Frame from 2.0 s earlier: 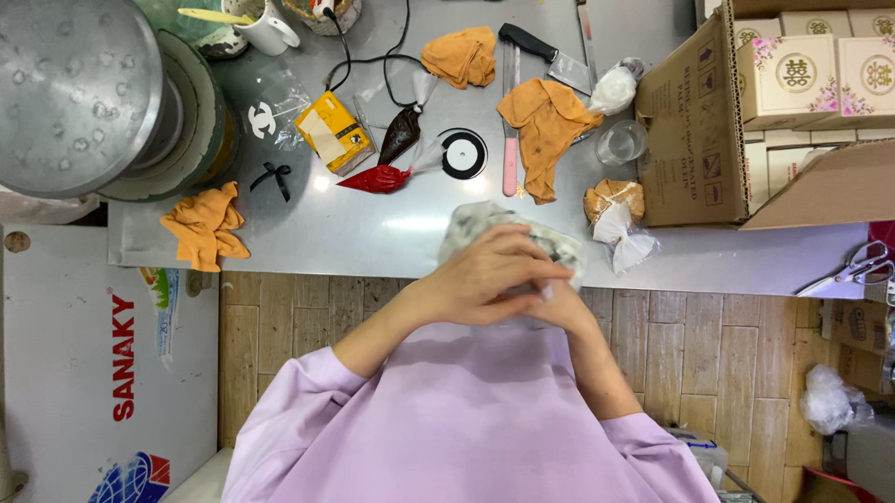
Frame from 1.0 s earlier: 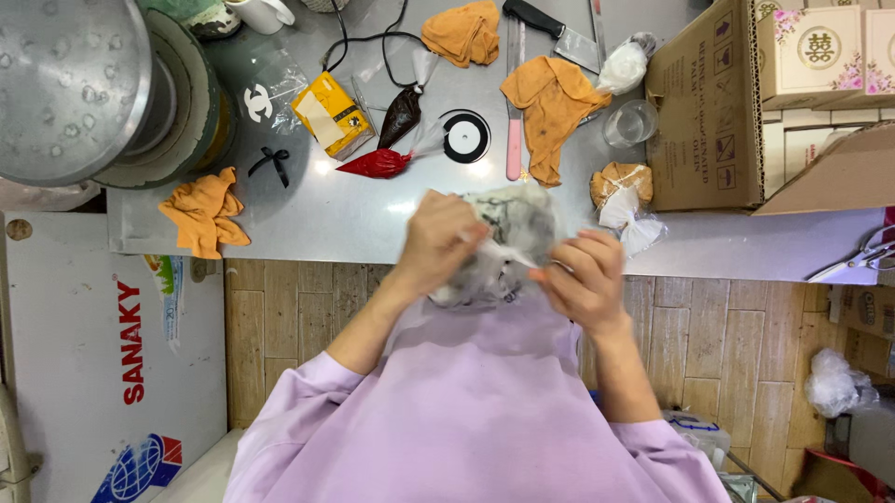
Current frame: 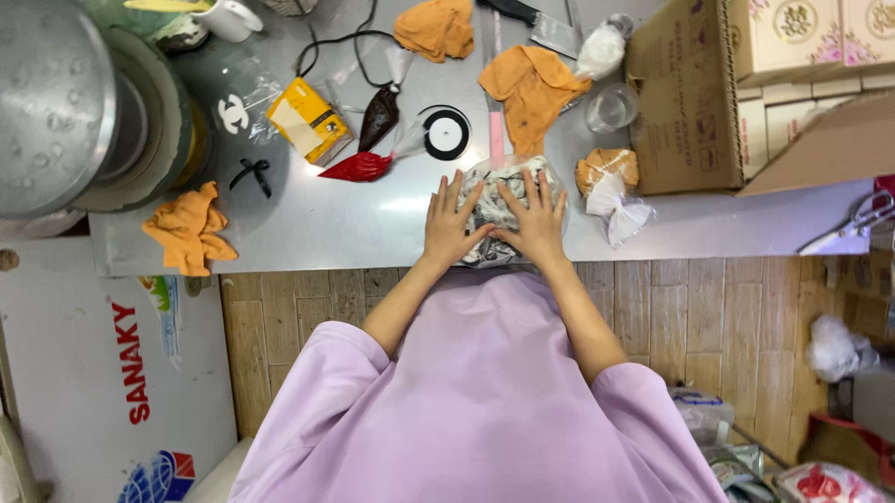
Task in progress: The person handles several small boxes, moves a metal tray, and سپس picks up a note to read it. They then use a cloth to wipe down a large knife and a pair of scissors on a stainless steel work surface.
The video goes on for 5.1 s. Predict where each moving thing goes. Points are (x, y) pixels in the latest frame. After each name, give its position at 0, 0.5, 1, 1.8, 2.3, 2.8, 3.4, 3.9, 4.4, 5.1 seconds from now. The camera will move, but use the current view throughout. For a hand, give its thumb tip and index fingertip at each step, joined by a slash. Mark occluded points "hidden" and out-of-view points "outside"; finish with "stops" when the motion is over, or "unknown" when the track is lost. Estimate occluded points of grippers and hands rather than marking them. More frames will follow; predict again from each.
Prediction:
clear plastic bag of black and white items: (501, 210) (609, 268) (726, 239) (709, 254) (713, 232) stops
black ribbon bow: (253, 172) (253, 172) (253, 172) (253, 172) (253, 172) (253, 172) (253, 172) (253, 172) (324, 210) (262, 179)
white logo cake topper in clear wrapper: (245, 113) (245, 113) (245, 113) (245, 113) (245, 113) (245, 113) (245, 113) (245, 113) (245, 113) (174, 155)
left hand: (493, 228)/(482, 184) (512, 220)/(517, 212) (610, 207)/(611, 201) (723, 255)/(693, 225) (690, 236)/(655, 223) (595, 274)/(569, 253) (380, 287)/(380, 277) (246, 198)/(233, 184) (296, 201)/(282, 181) (137, 190)/(127, 172)
right hand: (491, 235)/(500, 187) (650, 278)/(656, 268) (749, 250)/(794, 228) (777, 274)/(779, 266) (806, 236)/(819, 212) (667, 312)/(672, 292) (439, 214)/(429, 196) (307, 219)/(297, 211) (322, 221)/(326, 212) (354, 116)/(370, 101)

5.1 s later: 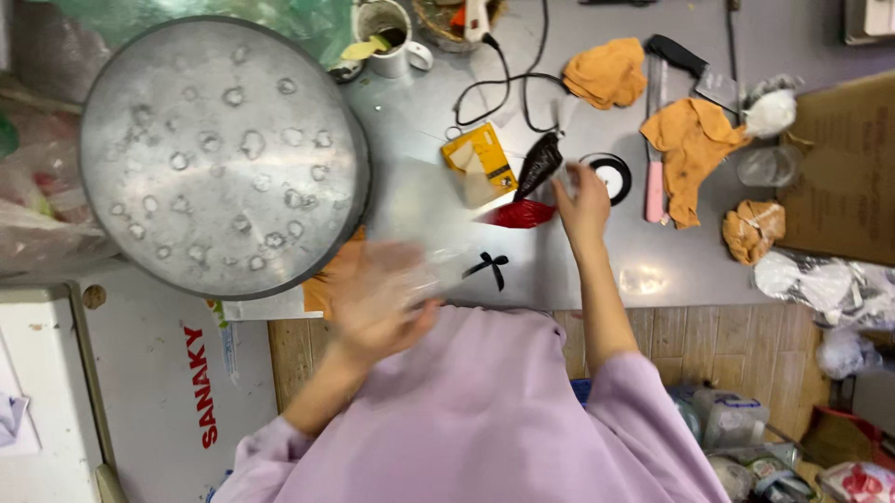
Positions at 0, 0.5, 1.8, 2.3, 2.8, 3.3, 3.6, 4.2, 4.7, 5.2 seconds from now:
white logo cake topper in clear wrapper: (427, 245) (237, 129) stops
dark brown piping bag: (540, 163) (599, 162) hidden (125, 221) (200, 251) stops
red piping bag: (522, 214) (522, 214) (141, 223) (165, 189) (215, 214) stops
yellow tissue pack: (480, 165) (480, 165) (480, 165) (480, 165) (485, 164) (398, 144) (397, 108) stops
steel scissors: hidden (516, 174) (516, 174) (516, 174) (516, 174) (516, 174) (516, 174) (534, 191) (726, 226) (727, 230)
large orange wiping cloth: (689, 147) (689, 147) (689, 147) (689, 147) (689, 147) (689, 147) (689, 147) (689, 147) (690, 147) (713, 165)
left hand: (426, 296)/(420, 280) (485, 284)/(479, 275) (96, 225)/(8, 209) (306, 235)/(227, 196) (493, 207)/(488, 136) (421, 144)/(364, 130) (501, 156)/(483, 145) (536, 188)/(534, 179) (691, 149)/(688, 118) (743, 148)/(730, 146)
right hand: (551, 182)/(568, 167) (597, 169)/(614, 155) (389, 304)/(381, 240) (507, 282)/(527, 250) (512, 246)/(519, 221) (576, 230)/(572, 211) (557, 221)/(556, 205) (616, 236)/(612, 220) (702, 229)/(712, 217) (698, 208)/(758, 171)

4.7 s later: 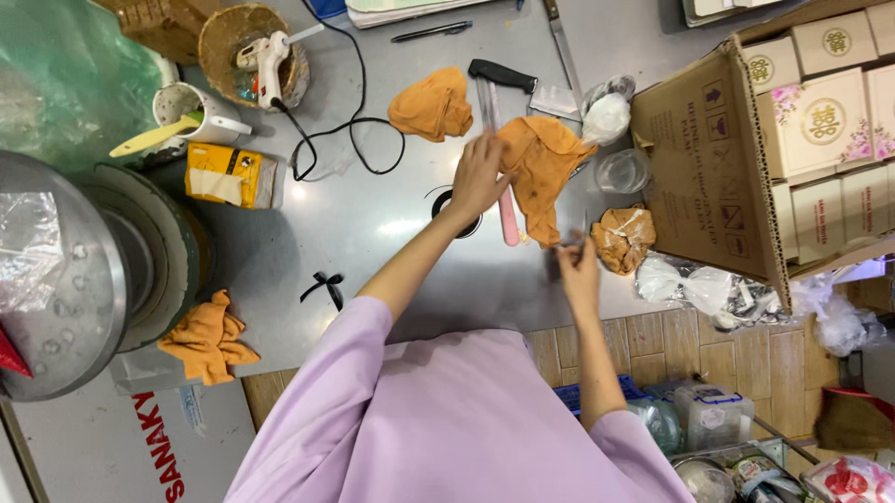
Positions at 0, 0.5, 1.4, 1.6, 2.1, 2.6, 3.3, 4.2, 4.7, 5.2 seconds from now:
large orange wiping cloth: (538, 165) (538, 187) (414, 250) (437, 289) (389, 277) (352, 264) (445, 217) (280, 166) (419, 241) (416, 203)
pink-handled icing spatula: (502, 182) (502, 182) (502, 182) (502, 182) (498, 165) (515, 172) (421, 239) (451, 271) (405, 255) (411, 261)
left hand: (515, 173)/(504, 144) (522, 179)/(518, 176) (423, 267)/(425, 237) (443, 298)/(455, 271) (416, 283)/(413, 253) (380, 310)/(369, 266) (439, 294)/(445, 272) (305, 210)/(247, 177) (432, 281)/(417, 237) (417, 205)/(417, 198)
right hand: (560, 247)/(573, 233) (528, 234)/(575, 191) (441, 314)/(449, 282) (484, 211)/(490, 195) (494, 220)/(513, 193) (517, 224)/(521, 211) (445, 291)/(432, 303) (487, 315)/(471, 323) (425, 299)/(425, 283) (422, 295)/(432, 291)

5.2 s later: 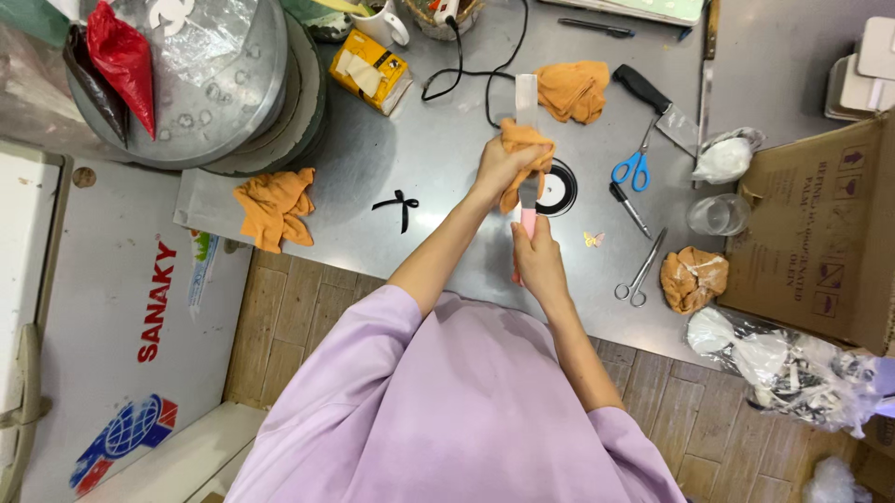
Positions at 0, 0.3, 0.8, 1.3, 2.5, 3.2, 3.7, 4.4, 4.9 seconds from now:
large orange wiping cloth: (526, 156) (518, 136) (470, 108) (470, 109) (419, 71) (489, 206) (502, 188) (514, 216) (538, 192)
pink-handled icing spatula: (527, 182) (521, 199) (535, 218) (497, 195) (523, 260) (552, 250) stops
black-handled cleaver knife: (666, 108) (666, 108) (666, 108) (666, 108) (666, 108) (652, 91) (646, 99) (580, 199) (524, 203)
left hand: (541, 146)/(540, 143) (522, 118)/(528, 117) (459, 95)/(479, 96) (486, 97)/(488, 99) (398, 49)/(421, 50) (463, 167)/(512, 179) (525, 192)/(519, 192) (492, 204)/(517, 206) (545, 204)/(544, 196)
right hand: (514, 223)/(520, 227) (510, 246)/(522, 259) (519, 278)/(518, 286) (493, 248)/(496, 267) (533, 296)/(544, 296) (640, 101)/(666, 84) (626, 98)/(632, 79) (582, 245)/(582, 227) (510, 255)/(518, 258)

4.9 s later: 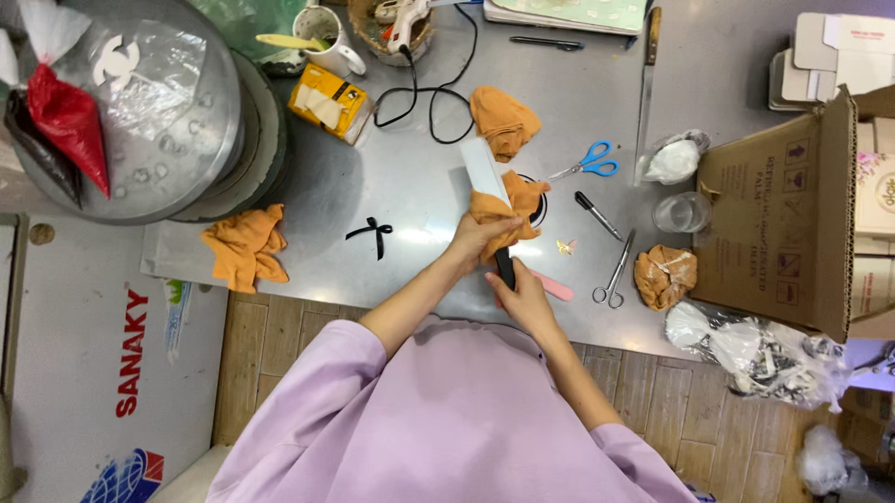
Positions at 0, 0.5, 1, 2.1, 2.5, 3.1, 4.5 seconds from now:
large orange wiping cloth: (509, 211) (481, 179) (490, 207) (502, 201) (446, 134) (497, 208) (455, 213)
black-handled cleaver knife: (496, 224) (483, 205) (494, 221) (513, 218) (480, 242) (494, 212) (503, 269)
left hand: (517, 223)/(515, 214) (499, 186)/(494, 176) (498, 240)/(503, 217) (514, 214)/(512, 188) (467, 139)/(459, 124) (515, 219)/(506, 199) (461, 248)/(457, 221)
right hand: (488, 276)/(496, 278) (475, 267)/(486, 270) (490, 275)/(501, 272) (496, 263)/(507, 265) (471, 294)/(487, 297) (485, 269)/(497, 257) (597, 305)/(616, 301)

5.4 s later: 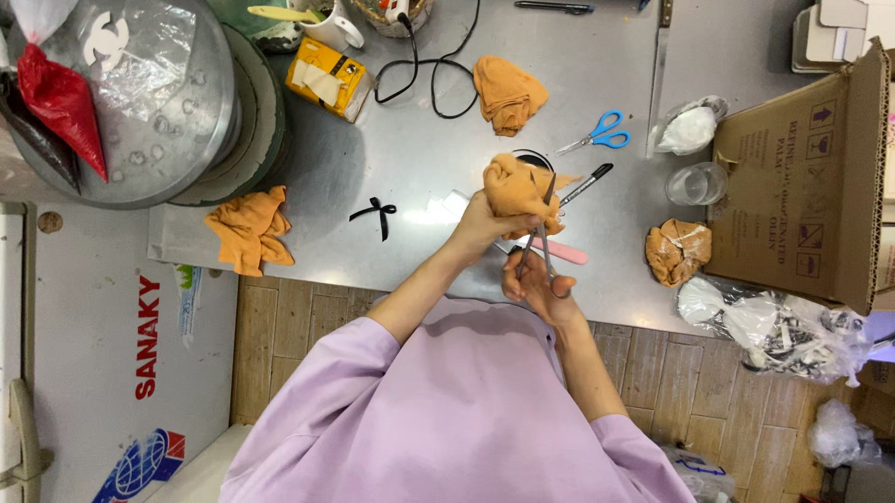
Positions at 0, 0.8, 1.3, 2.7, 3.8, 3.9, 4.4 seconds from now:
steel scissors: (543, 235) (506, 256) (521, 224) stops
large orange wiping cloth: (522, 193) (445, 155) (390, 141) (390, 153) stops
blue-handled scissors: (600, 133) (600, 133) (600, 133) (600, 133) (605, 123) (598, 140) (556, 244)
black marker: (585, 184) (585, 184) (585, 184) outside (646, 11) (625, 67) (641, 196)
black pen: (554, 7) hidden hidden outside (641, 32) (621, 83) (634, 200)
left hand: (538, 222)/(534, 208) (458, 157)/(443, 128) (412, 170)/(375, 143) (507, 111)/(505, 92) (509, 163)/(511, 148) (508, 176)/(513, 161) (504, 241)/(517, 222)
right hand: (579, 286)/(509, 271) (533, 299)/(505, 291) (560, 239)/(555, 225) (550, 18)/outside (609, 121)/(618, 89) (595, 147)/(611, 125) (580, 212)/(580, 202)

